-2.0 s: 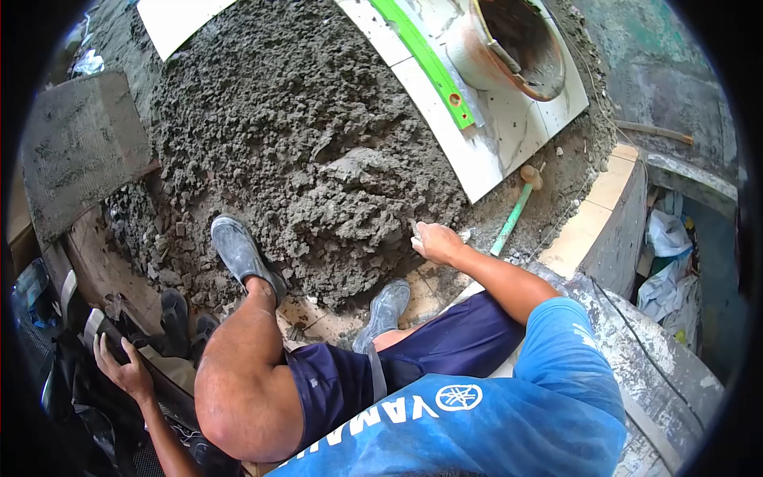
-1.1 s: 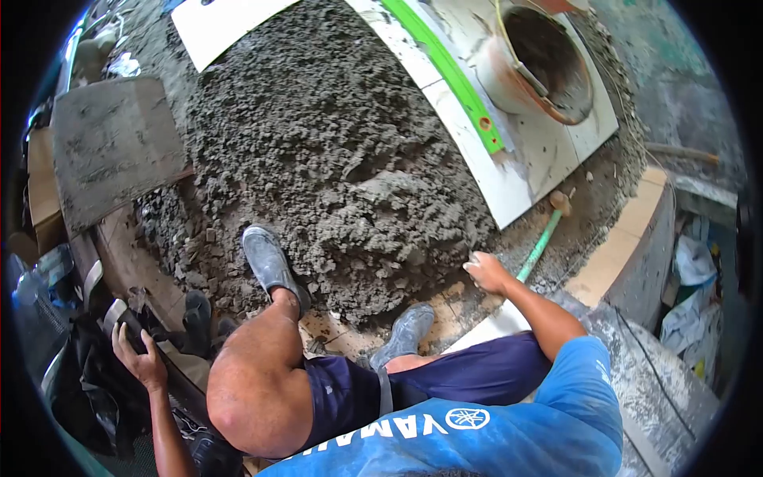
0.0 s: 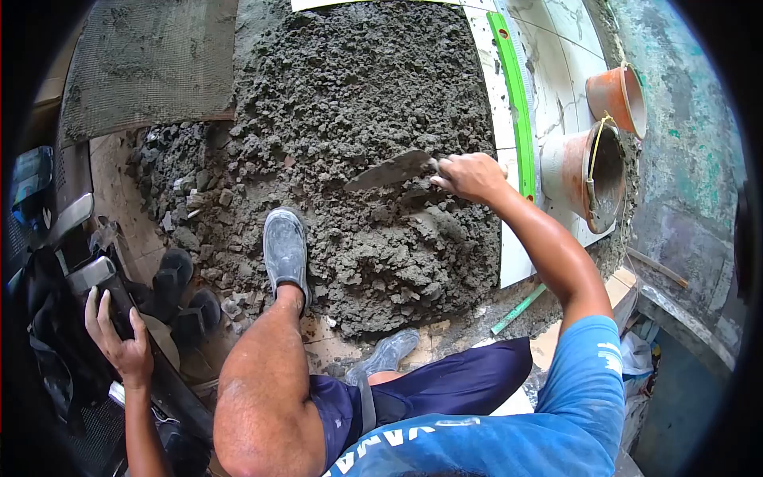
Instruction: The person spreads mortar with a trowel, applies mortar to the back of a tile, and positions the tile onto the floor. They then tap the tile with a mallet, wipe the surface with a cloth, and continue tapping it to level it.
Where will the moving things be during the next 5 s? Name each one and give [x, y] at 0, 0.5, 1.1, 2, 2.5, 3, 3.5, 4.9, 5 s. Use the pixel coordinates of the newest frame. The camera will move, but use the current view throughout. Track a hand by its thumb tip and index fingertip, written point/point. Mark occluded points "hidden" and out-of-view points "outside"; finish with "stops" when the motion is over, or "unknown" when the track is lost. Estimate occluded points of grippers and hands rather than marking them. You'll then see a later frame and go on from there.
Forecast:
steel trowel with wooden handle: [399, 169] [418, 192] [458, 156] [377, 171] [362, 187] [324, 184] [302, 201] [353, 20] [348, 65]
right hand: [434, 179]/[449, 169] [449, 200]/[452, 188] [491, 168]/[498, 162] [417, 186]/[418, 176] [409, 198]/[399, 185] [338, 240]/[349, 231] [312, 252]/[323, 243] [387, 29]/[397, 29] [384, 68]/[394, 70]

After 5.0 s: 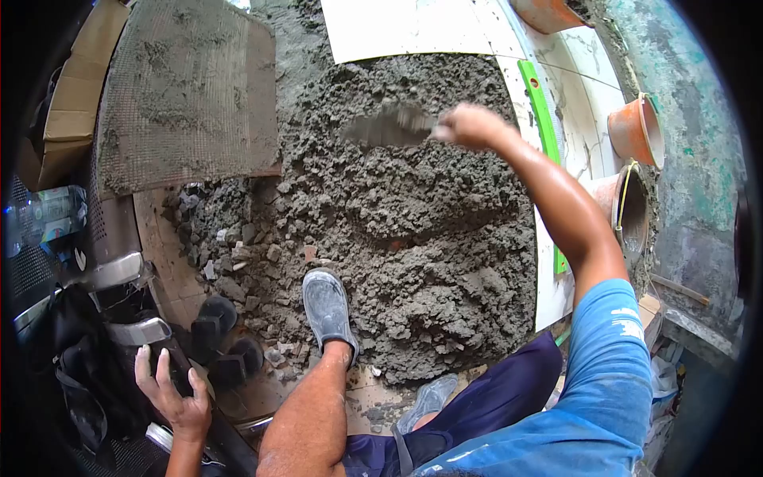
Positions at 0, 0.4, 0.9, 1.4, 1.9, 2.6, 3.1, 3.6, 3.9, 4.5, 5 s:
steel trowel with wooden handle: [399, 128] [423, 83] [370, 106] [499, 109] [505, 109] [503, 179] [519, 182] [622, 191] [521, 260] [548, 317] [492, 358]
left hand: [181, 375]/[159, 352] [186, 376]/[161, 354] [185, 377]/[162, 354] [184, 378]/[161, 355] [193, 373]/[167, 355] [196, 375]/[170, 358] [182, 374]/[162, 354] [181, 371]/[160, 350] [178, 366]/[159, 347] [169, 359]/[153, 342] [167, 355]/[148, 337]
right hand: [436, 133]/[442, 132] [449, 99]/[463, 106] [374, 137]/[376, 140] [495, 128]/[490, 148] [506, 127]/[505, 139] [514, 207]/[519, 210] [525, 211]/[530, 215] [584, 227]/[593, 227] [531, 302]/[539, 292] [551, 348]/[557, 346] [491, 380]/[490, 374]

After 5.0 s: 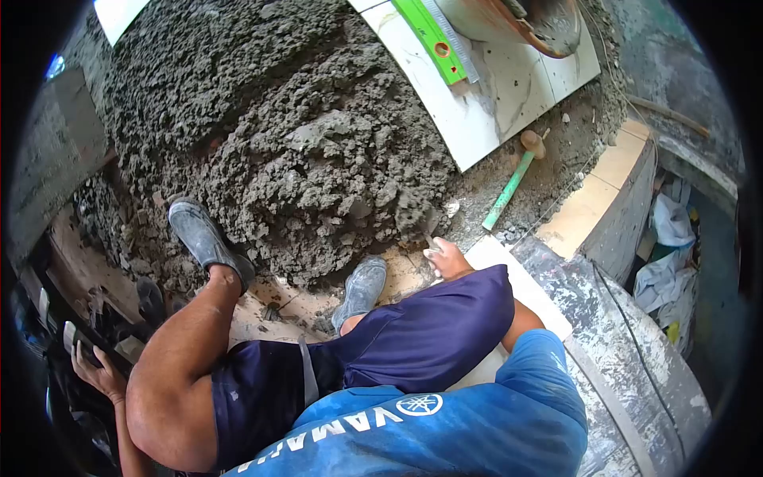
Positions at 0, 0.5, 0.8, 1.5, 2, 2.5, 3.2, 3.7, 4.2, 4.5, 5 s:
steel trowel with wooden handle: [420, 222] [425, 107] outside outside outside [293, 31] outside outside outside [186, 74] [452, 204]
left hand: [92, 348]/[76, 341] [101, 316]/[83, 307] [180, 196]/[165, 178] [210, 215]/[201, 195] [205, 214]/[199, 194] [201, 211]/[192, 195] [207, 214]/[198, 195] [208, 214]/[200, 196] [207, 213]/[199, 195] stops
right hand: [425, 251]/[428, 243] [442, 173]/[447, 173] [307, 25]/[326, 28] [235, 30]/[238, 37] [229, 19]/[226, 31] [277, 50]/[267, 67] [189, 3]/[187, 18] outside outside [204, 82]/[219, 95] [467, 242]/[479, 239]

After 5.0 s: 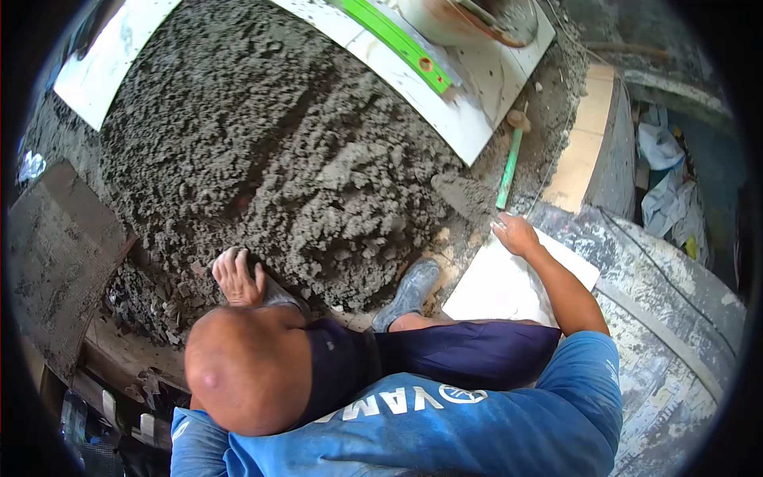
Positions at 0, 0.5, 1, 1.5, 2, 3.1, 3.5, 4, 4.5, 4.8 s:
steel trowel with wooden handle: [470, 197] [421, 301] [382, 282] [382, 278] [330, 241] [165, 133] [135, 114] [130, 112] [123, 119] [129, 97]
left hand: [257, 265]/[243, 249] [259, 264]/[245, 247] [259, 264]/[244, 246] [261, 265]/[243, 249] [170, 234]/[157, 221] [111, 196]/[117, 180] [78, 175]/[91, 154] [70, 183]/[87, 152] [93, 202]/[103, 172] [93, 184]/[100, 159]
right hand: [492, 226]/[500, 220] [452, 303]/[453, 295] [407, 290]/[414, 285] [403, 287]/[411, 281] [373, 271]/[397, 263] [172, 114]/[189, 93] [139, 93]/[154, 73] [140, 86]/[161, 74] [132, 104]/[160, 85] [139, 82]/[161, 63]

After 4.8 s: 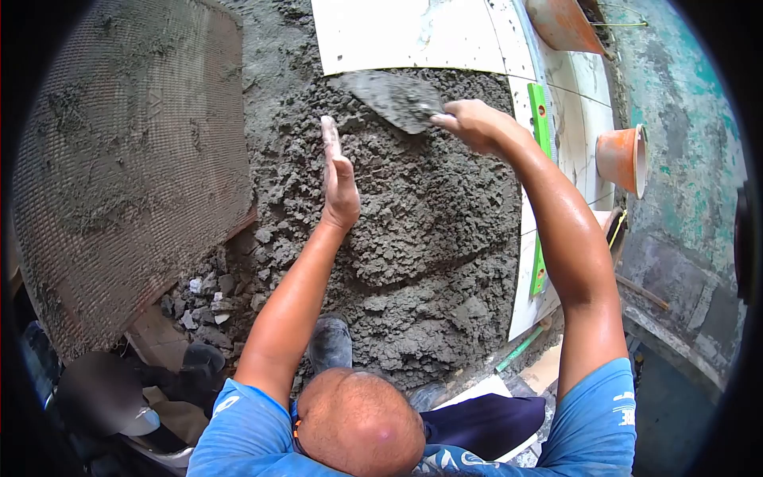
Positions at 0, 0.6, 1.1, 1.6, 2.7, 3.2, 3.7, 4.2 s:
steel trowel with wooden handle: [398, 101] [374, 234] [375, 246] [427, 260] [493, 122] [382, 155] [489, 212] [488, 240]
left hand: [335, 161]/[321, 115] [322, 239]/[316, 182] [331, 260]/[320, 200] [343, 284]/[322, 220] [376, 324]/[356, 286] [378, 325]/[357, 285] stops
right hand: [433, 117]/[451, 122] [391, 277]/[401, 278] [388, 292]/[398, 289] [456, 285]/[463, 281] [503, 149]/[503, 156] [398, 195]/[394, 197] [497, 245]/[496, 252] [490, 267]/[480, 282]

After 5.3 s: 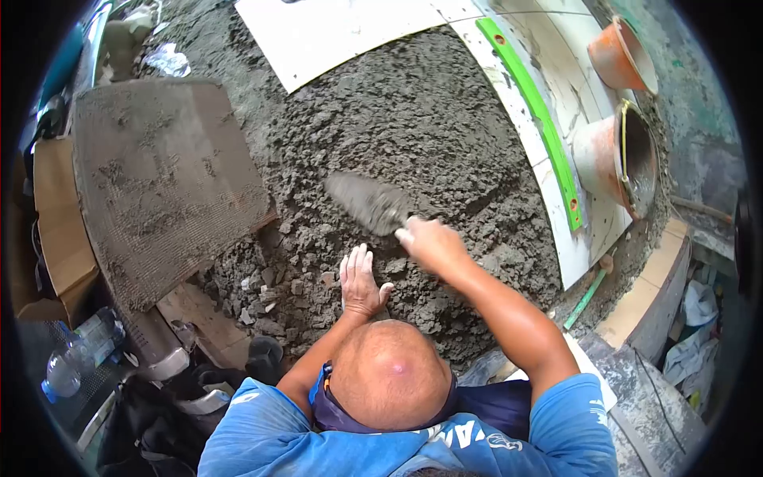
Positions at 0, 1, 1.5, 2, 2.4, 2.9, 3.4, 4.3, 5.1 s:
steel trowel with wooden handle: [376, 205] [418, 220] [532, 260] [563, 297] [534, 306] [536, 299] [542, 283] [547, 327] [506, 351]
left hand: [396, 283]/[369, 251] [391, 278]/[356, 248] [372, 264]/[357, 247] [352, 270]/[340, 252] [333, 323]/[325, 293] [289, 436]/[262, 431] [294, 436]/[274, 438] [299, 426]/[293, 418] [350, 349]/[356, 333]
right hand: [404, 236]/[418, 237] [443, 255]/[460, 255] [548, 303]/[557, 295] [562, 327]/[569, 320] [534, 338]/[538, 331] [540, 331]/[543, 322] [550, 309]/[555, 295] [558, 351]/[561, 346] [515, 361]/[518, 357]

